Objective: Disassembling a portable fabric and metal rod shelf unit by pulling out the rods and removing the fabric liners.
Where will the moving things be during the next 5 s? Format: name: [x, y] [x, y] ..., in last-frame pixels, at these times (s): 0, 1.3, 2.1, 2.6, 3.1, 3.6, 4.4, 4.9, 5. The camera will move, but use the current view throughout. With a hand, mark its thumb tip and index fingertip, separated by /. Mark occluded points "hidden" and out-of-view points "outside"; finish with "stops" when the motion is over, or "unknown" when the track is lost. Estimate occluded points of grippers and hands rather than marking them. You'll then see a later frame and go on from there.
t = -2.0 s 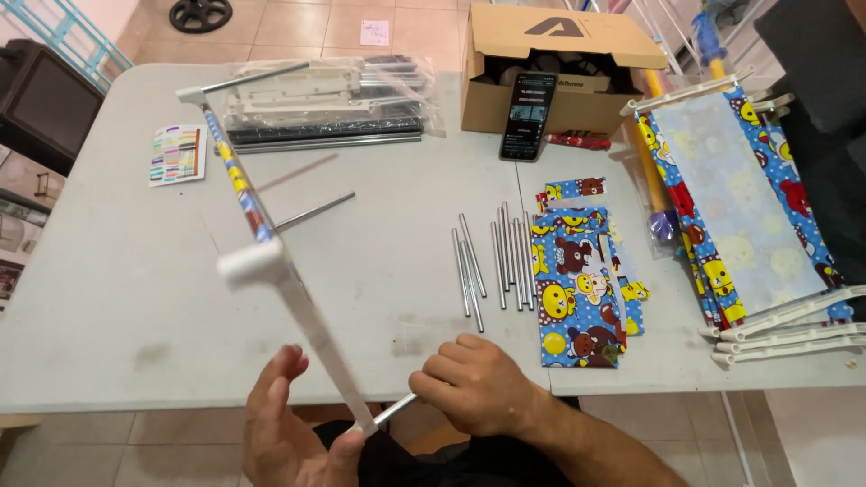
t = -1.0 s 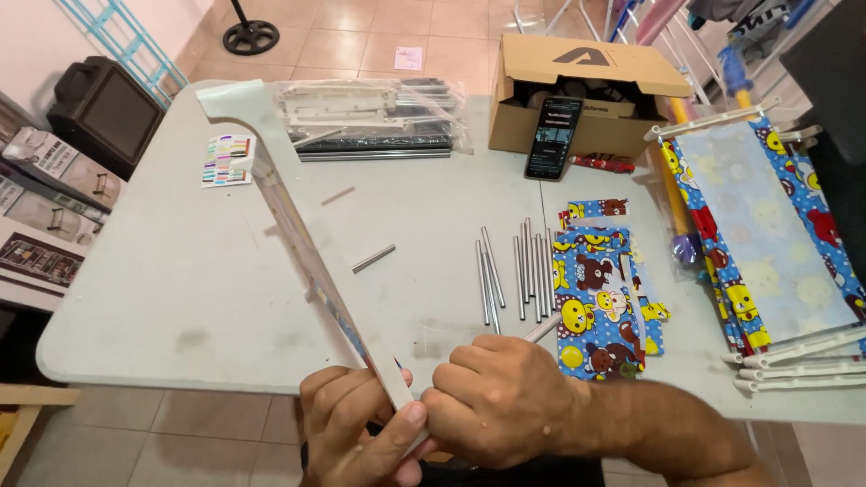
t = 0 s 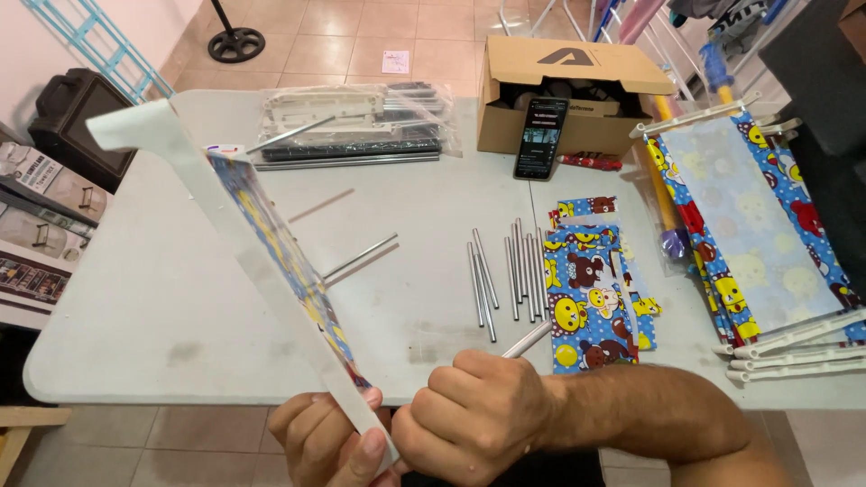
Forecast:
cartoon fabric shelf panel with white brackets: [277, 257] [296, 249] [304, 245] [303, 249] [306, 256] [313, 249] [223, 269] [265, 237] [265, 227]
short metal rod: [487, 372] [444, 421] [449, 414] [463, 402] [466, 404] [473, 391] [493, 293] stops
short metal rod: [359, 257] hidden hidden [354, 264] [354, 263] [364, 258] [334, 273] [390, 330] [393, 338]
short metal rod: [291, 134] hidden hidden hidden hidden hidden [249, 165] [353, 207] [358, 220]
left hand: [372, 482]/[370, 432] [370, 477]/[374, 437] [358, 444]/[383, 433] [377, 467]/[386, 431] [366, 454]/[387, 438] [385, 468]/[395, 425] [339, 465]/[344, 435] [311, 352]/[228, 363] [320, 323]/[274, 302]
right hand: [396, 440]/[425, 420] [424, 449]/[440, 415] [440, 437]/[447, 413] [447, 415]/[450, 387] [436, 395]/[455, 393] [457, 395]/[459, 387] [490, 312]/[498, 299] [482, 311]/[491, 293] [461, 339]/[465, 320]

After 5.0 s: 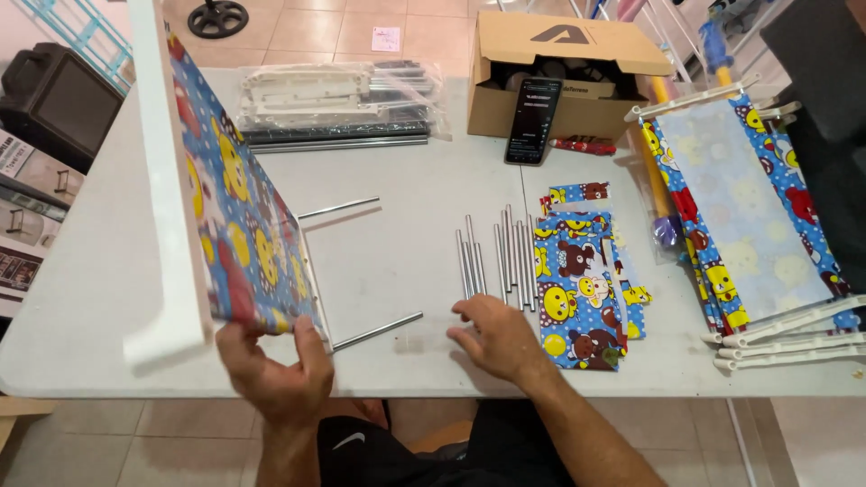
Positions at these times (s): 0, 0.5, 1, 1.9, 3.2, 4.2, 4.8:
cartoon fabric shelf panel with white brackets: [237, 216] [186, 218] [234, 166] [231, 215] [248, 253] [209, 343] [271, 328]
short metal rod: [377, 331] [403, 280] [368, 342] [370, 416] [491, 260] [501, 263] [501, 263]
short metal rod: [338, 208] [335, 184] [359, 242] [349, 346] [401, 399] [418, 415] [456, 347]
left hand: [301, 318]/[250, 297] [359, 304]/[331, 301] [319, 313]/[306, 318] [368, 445]/[348, 419] [270, 432]/[285, 418] [424, 457]/[401, 423] [454, 406]/[422, 343]
right hand: [450, 329]/[454, 309] [400, 348]/[395, 320] [357, 349]/[389, 334] [374, 425]/[398, 402] [482, 266]/[492, 250] [429, 424]/[414, 413] [444, 357]/[452, 328]

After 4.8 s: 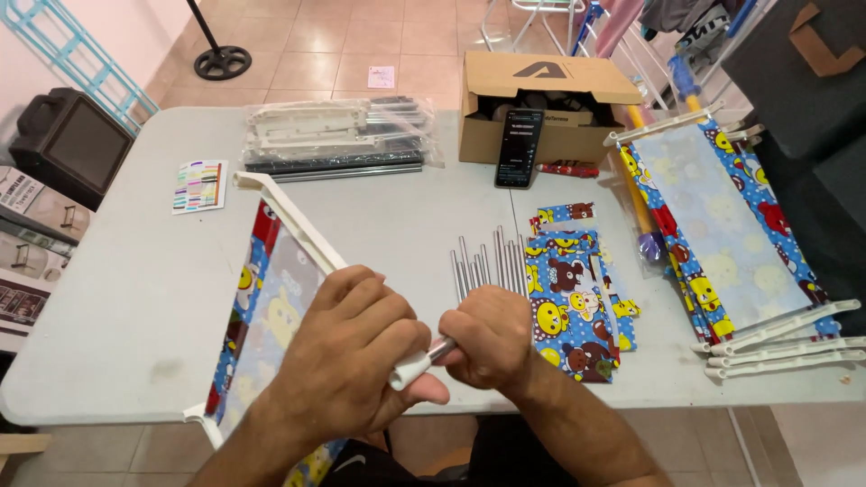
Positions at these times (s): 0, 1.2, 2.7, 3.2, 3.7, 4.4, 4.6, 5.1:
cartoon fabric shelf panel with white brackets: [277, 331] [272, 367] hidden [268, 310] [246, 345] [267, 386] [259, 392] [261, 400]
short metal rod: [447, 348] [455, 390] [516, 270] [511, 278] stops
left hand: [445, 397]/[416, 346] [442, 432]/[396, 413] unknown
right hand: [436, 358]/[445, 335] [458, 418]/[427, 400] [495, 299]/[502, 281] [473, 332]/[460, 309] [415, 387]/[441, 323] [418, 448]/[430, 420] [397, 464]/[410, 428] [406, 471]/[421, 425]

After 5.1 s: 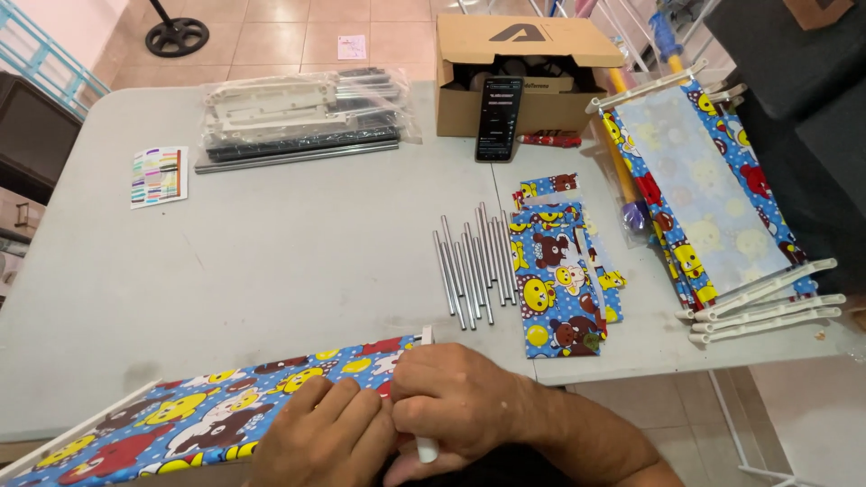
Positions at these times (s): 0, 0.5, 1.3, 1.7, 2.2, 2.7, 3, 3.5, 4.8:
cartoon fabric shelf panel with white brackets: [230, 417] [226, 423] [219, 409] [191, 433] [214, 429] [212, 383] [204, 398] [220, 419] [301, 353]
left hand: [388, 407]/[368, 435] [379, 421]/[369, 460] [408, 442]/[374, 459] [334, 352]/[314, 349] [358, 264]/[341, 295] [382, 386]/[364, 363] [388, 389]/[366, 397] [414, 429]/[386, 450] [333, 289]/[338, 245]
right hand: [394, 479]/[408, 425] [390, 460]/[431, 435] [402, 482]/[441, 450] [406, 449]/[406, 380] [393, 457]/[401, 445] [382, 370]/[404, 350] [412, 437]/[395, 350] [410, 485]/[433, 432] [367, 381]/[342, 357]

